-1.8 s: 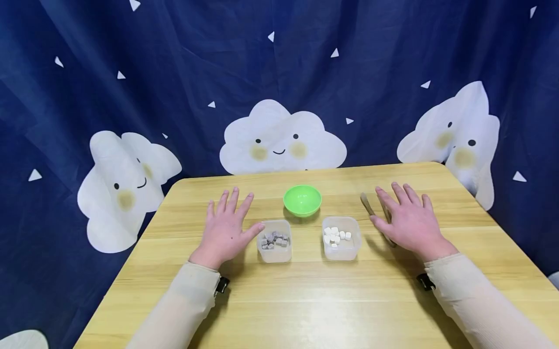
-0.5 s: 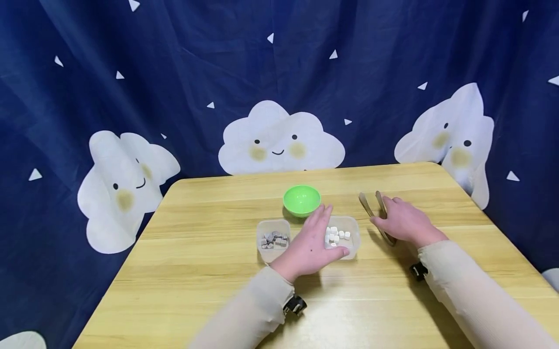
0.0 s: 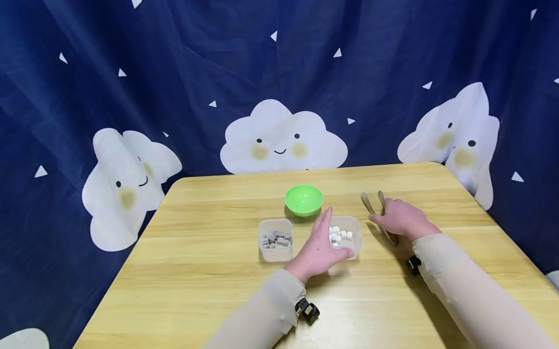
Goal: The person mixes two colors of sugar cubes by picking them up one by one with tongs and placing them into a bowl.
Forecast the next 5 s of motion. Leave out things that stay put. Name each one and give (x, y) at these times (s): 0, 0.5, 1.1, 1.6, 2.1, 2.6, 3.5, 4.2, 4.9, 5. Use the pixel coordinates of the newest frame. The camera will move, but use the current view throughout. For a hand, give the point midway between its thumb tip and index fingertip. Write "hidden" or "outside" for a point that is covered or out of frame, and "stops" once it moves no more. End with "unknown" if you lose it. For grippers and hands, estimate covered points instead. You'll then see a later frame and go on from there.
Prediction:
metal tongs: (378, 212) (377, 212) (378, 205) (370, 202) (357, 217) (352, 223) (353, 221) (337, 203) stops
white sugar cube: hidden hidden hidden hidden hidden hidden hidden (315, 202) (299, 203) (299, 203)
right hand: (377, 214) (379, 220) (386, 208) (376, 207) (363, 220) (360, 229) (361, 226) (343, 206) (337, 208) (339, 207)

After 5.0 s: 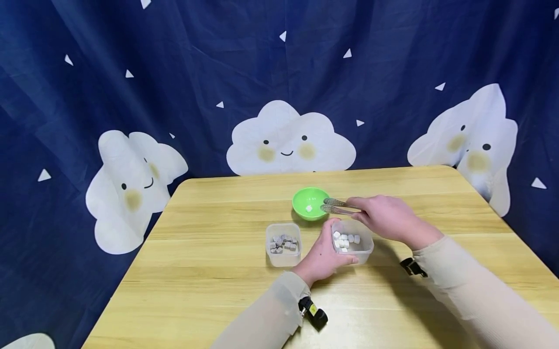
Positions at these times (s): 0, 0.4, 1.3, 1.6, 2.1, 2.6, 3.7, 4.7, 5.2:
metal tongs: (344, 207) (354, 212) (363, 225) (361, 231) (358, 234) (358, 231) (353, 209) (345, 205) (353, 210)
white sugar cube: hidden hidden hidden hidden hidden hidden (330, 207) (311, 206) (311, 206)
right hand: (349, 212) (360, 216) (370, 230) (369, 234) (366, 239) (365, 237) (362, 213) (351, 208) (360, 214)

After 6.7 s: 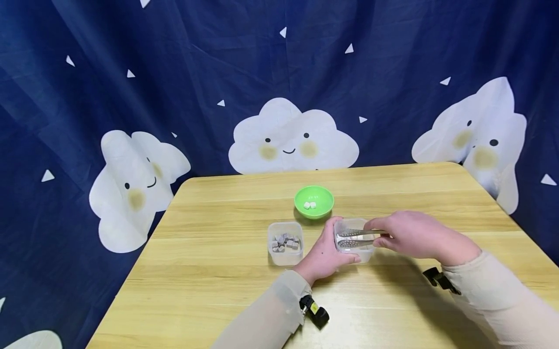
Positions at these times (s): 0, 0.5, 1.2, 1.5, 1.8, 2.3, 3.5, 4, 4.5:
metal tongs: (362, 238) (360, 236) (358, 211) (352, 204) (347, 202) (348, 202) (366, 217) (364, 227) (361, 239)
white sugar cube: hidden hidden (335, 212) (330, 204) (326, 200) (313, 203) stops
right hand: (369, 240) (367, 239) (368, 215) (361, 206) (354, 204) (354, 206) (373, 220) (372, 230) (367, 242)

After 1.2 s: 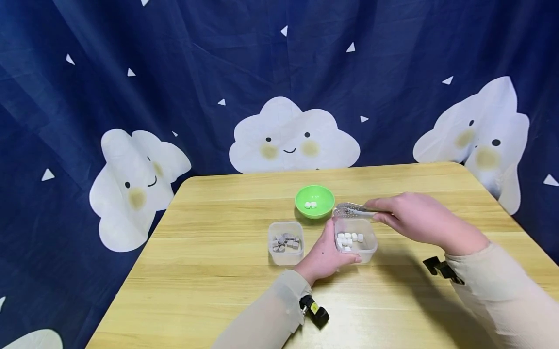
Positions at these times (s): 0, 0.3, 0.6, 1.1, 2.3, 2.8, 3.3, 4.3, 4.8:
metal tongs: (359, 211) (353, 204) (348, 202) (348, 202) (367, 217) (365, 227) (362, 240) (365, 230) (362, 237)
white sugar cube: (335, 212) (331, 204) (326, 200) (314, 202) stops
right hand: (369, 215) (362, 207) (355, 205) (355, 206) (374, 220) (373, 230) (368, 242) (373, 236) (373, 241)

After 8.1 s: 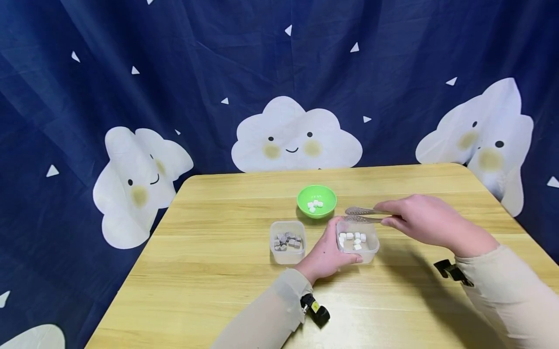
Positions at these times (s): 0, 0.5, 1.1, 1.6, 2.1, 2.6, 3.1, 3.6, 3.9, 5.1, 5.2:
metal tongs: (369, 215) (370, 227) (362, 231) (365, 226) (368, 216) (356, 206) (349, 200) (353, 203) (359, 206) (370, 227) (369, 228)
white sugar cube: hidden hidden hidden (342, 230) (341, 220) (330, 206) (325, 199) (315, 201) stops
right hand: (377, 217) (379, 231) (373, 236) (377, 231) (377, 218) (366, 208) (356, 205) (359, 206) (366, 208) (378, 232) (378, 233)

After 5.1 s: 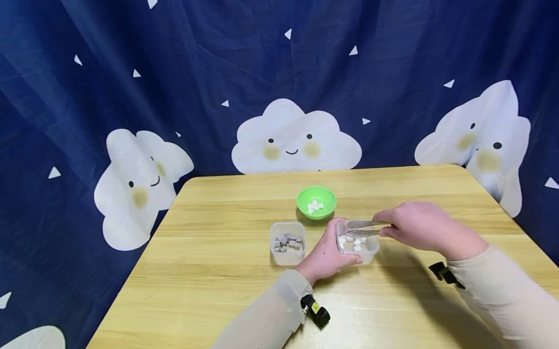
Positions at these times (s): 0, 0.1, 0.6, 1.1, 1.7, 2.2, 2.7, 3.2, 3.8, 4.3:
metal tongs: (369, 228) (369, 229) (364, 232) (364, 224) (361, 210) (349, 204) (348, 202) (359, 207) (367, 221) (362, 233)
white sugar cube: hidden hidden hidden (343, 226) (339, 211) (328, 205) (317, 211) stops
right hand: (378, 232) (377, 234) (374, 237) (376, 229) (370, 213) (356, 208) (354, 206) (367, 209) (376, 224) (370, 236)

